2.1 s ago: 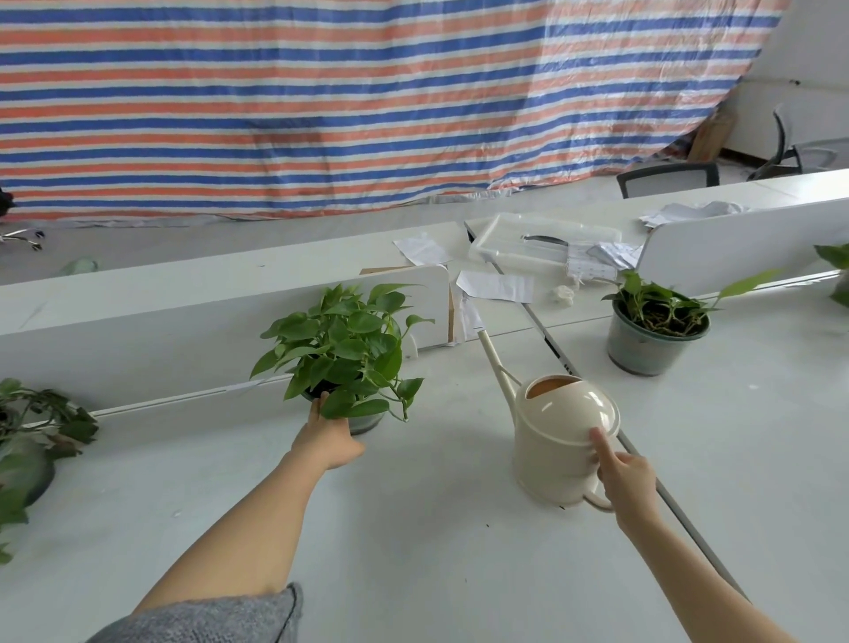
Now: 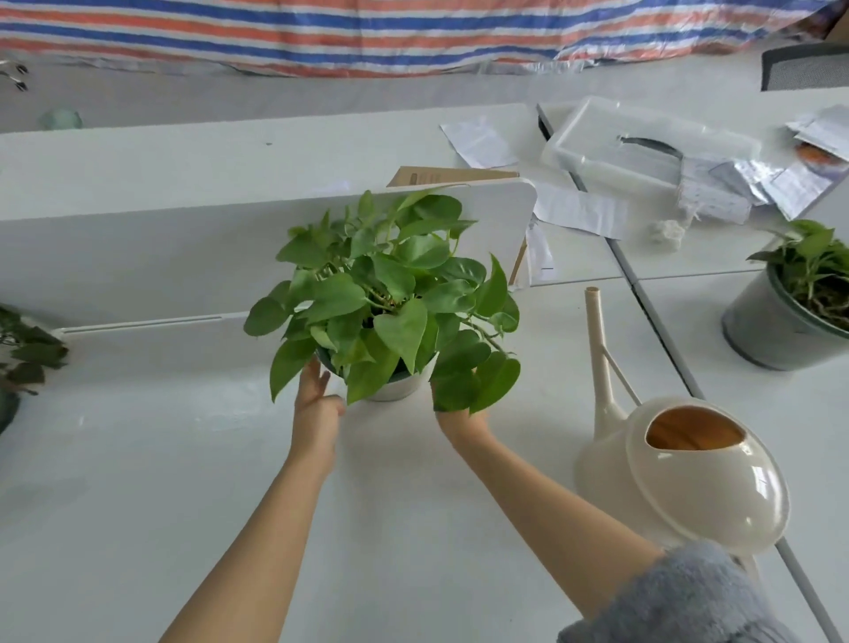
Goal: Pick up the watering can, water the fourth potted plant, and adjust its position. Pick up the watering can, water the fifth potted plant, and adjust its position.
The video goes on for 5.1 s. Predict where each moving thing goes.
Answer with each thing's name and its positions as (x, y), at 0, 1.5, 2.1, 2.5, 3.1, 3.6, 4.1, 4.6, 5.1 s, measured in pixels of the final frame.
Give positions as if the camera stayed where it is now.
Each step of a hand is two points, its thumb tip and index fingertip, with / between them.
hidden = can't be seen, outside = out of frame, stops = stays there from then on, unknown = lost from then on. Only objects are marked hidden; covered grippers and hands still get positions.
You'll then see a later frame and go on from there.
cream watering can: (683, 480) (676, 496) (680, 488) (698, 499) outside outside outside outside outside
left hand: (341, 405)/(325, 345) (533, 593)/(529, 535) outside/(579, 538) outside/(583, 539) (670, 557)/(612, 516) outside/(828, 399) outside outside outside
right hand: (425, 379)/(427, 371) (731, 579)/(764, 635) (731, 577)/(723, 601) (744, 560)/(792, 614) outside outside outside outside outside

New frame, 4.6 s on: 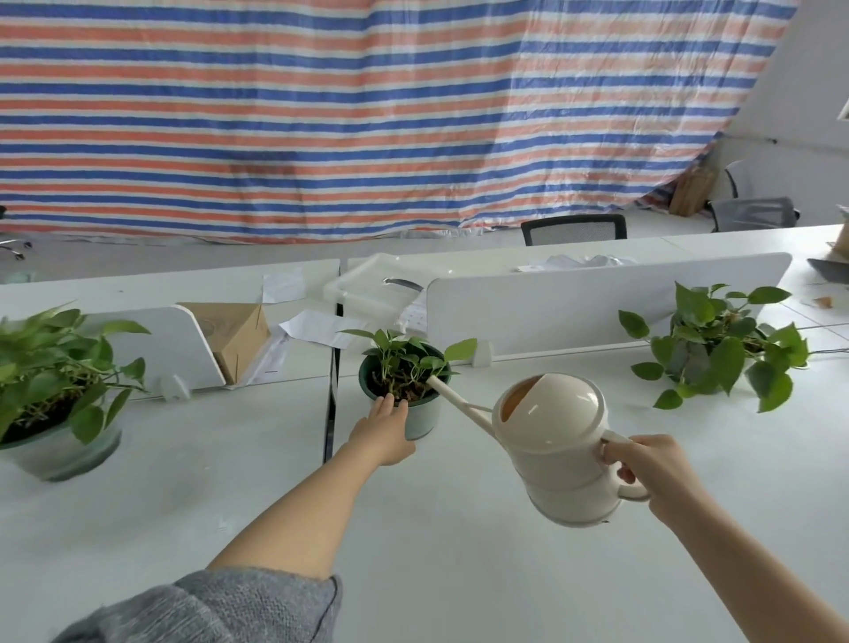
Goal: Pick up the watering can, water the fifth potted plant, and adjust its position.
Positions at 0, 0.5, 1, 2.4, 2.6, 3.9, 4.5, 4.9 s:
cream watering can: (558, 448) (548, 438) (589, 437) (620, 476) stops
left hand: (403, 438)/(402, 394) (402, 440)/(401, 395) (403, 438)/(400, 394) (406, 445)/(401, 395) (406, 446)/(402, 395) (396, 416)/(378, 379) (396, 499)/(380, 458) (441, 575)/(429, 528)
right hand: (605, 462)/(618, 463) (595, 441)/(614, 449) (635, 444)/(637, 449) (646, 493)/(672, 471) (563, 467)/(580, 432) (418, 429)/(431, 395) (538, 444)/(543, 418) (631, 477)/(678, 481)

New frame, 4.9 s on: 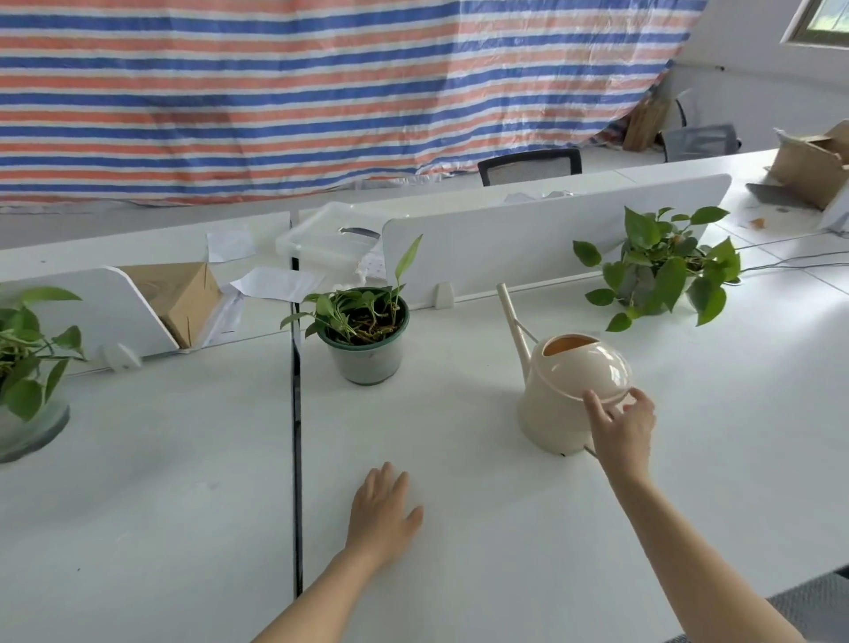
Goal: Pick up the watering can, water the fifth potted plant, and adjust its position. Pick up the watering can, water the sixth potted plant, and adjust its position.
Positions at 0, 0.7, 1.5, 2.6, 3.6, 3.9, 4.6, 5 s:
cream watering can: (573, 394) (600, 426) outside outside outside outside outside outside
left hand: (417, 499)/(403, 460) (429, 543)/(425, 502) (741, 535)/(832, 496) (817, 410)/(817, 352) (757, 310)/(712, 291) (732, 278)/(701, 248) (724, 290)/(698, 267) (728, 290)/(698, 268)
right hand: (585, 390)/(626, 390) (619, 422)/(628, 452) outside outside outside outside outside outside

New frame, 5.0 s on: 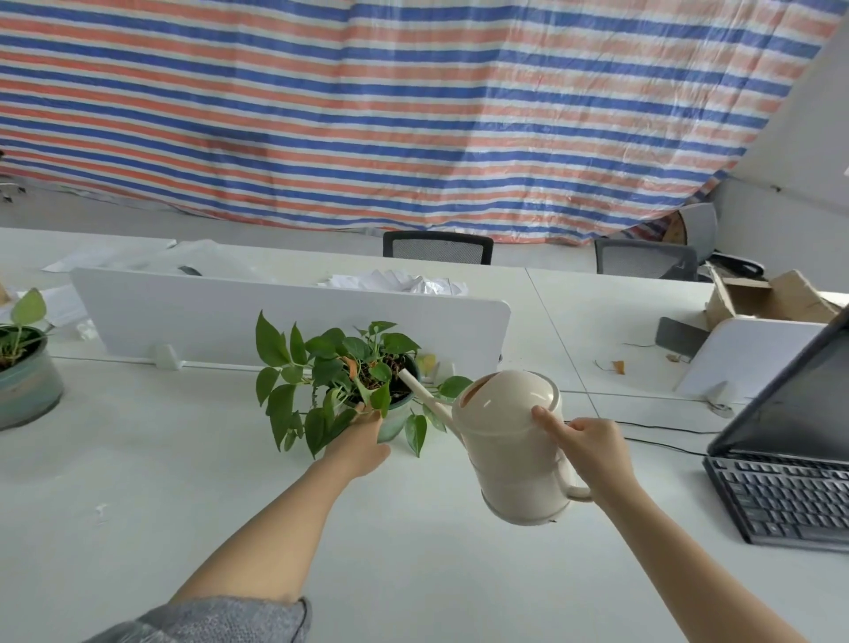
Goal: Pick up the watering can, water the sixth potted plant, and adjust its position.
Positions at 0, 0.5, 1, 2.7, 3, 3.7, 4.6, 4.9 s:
cream watering can: (515, 445) (578, 492) (604, 525) (594, 529) stops
trailing broad-leaved pothos in a pot: (363, 386) (363, 386) (363, 386) (367, 389) (373, 402) (376, 388) stops
left hand: (384, 440)/(382, 402) (386, 445)/(381, 417) (388, 446)/(381, 419) unknown
right hand: (531, 410)/(588, 440) (640, 451)/(641, 504) (674, 518)/(661, 560) (406, 418)/(412, 395) (398, 400)/(419, 383) (449, 478)/(461, 445) outside/(444, 624) outside

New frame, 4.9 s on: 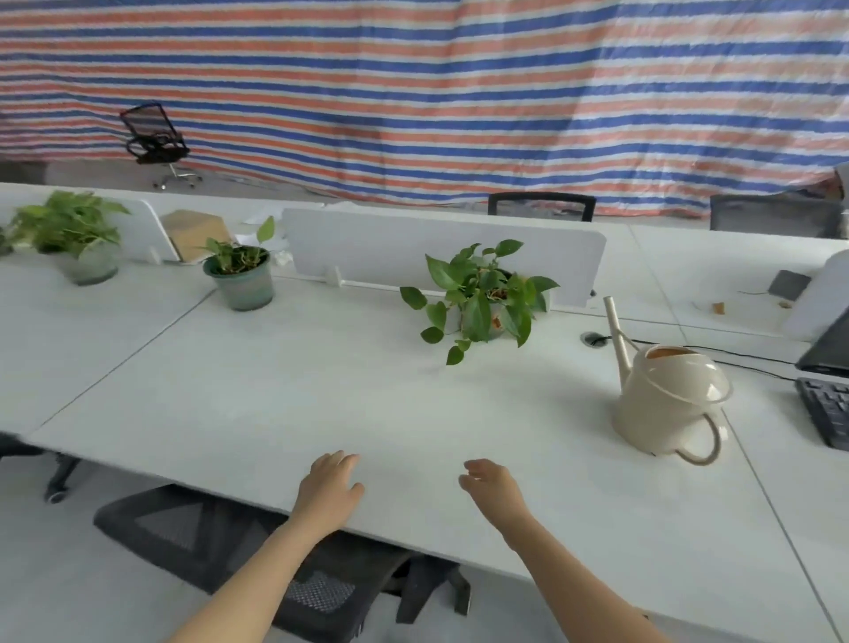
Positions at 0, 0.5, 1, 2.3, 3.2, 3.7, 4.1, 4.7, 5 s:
left hand: (358, 473)/(357, 444) (152, 483)/(155, 460) outside outside outside outside outside outside outside
right hand: (462, 476)/(463, 462) (282, 463)/(292, 448) (68, 442)/(91, 429) outside outside outside outside outside outside

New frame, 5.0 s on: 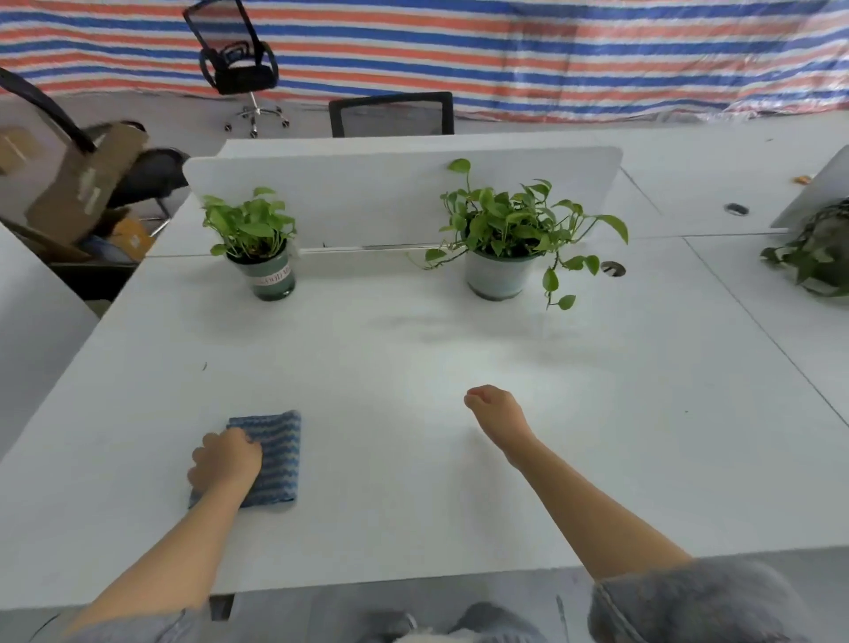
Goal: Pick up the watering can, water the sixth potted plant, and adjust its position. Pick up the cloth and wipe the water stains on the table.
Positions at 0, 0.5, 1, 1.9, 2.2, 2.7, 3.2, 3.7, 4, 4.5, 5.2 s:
blue striped cloth: (252, 459) (257, 458) (360, 401) (406, 368) (410, 367) (372, 352) (378, 296) (344, 292) (353, 292) (338, 315) (414, 455)
left hand: (248, 442)/(243, 447) (285, 385)/(289, 398) (314, 326)/(317, 342) (311, 390)/(299, 380) (270, 368)/(264, 346) (279, 344)/(268, 334) (279, 348)/(266, 332) (277, 347)/(267, 335) (277, 346)/(266, 330) (276, 350)/(268, 342) (275, 337)/(264, 318)
right hand: (471, 402)/(468, 414) (404, 403)/(404, 397) (405, 391)/(396, 375) (427, 370)/(433, 350) (392, 370)/(419, 347) (336, 336)/(368, 318) (362, 258)/(382, 261) (313, 311)/(326, 313) (311, 292)/(323, 272) (299, 327)/(304, 328) (415, 420)/(421, 433)

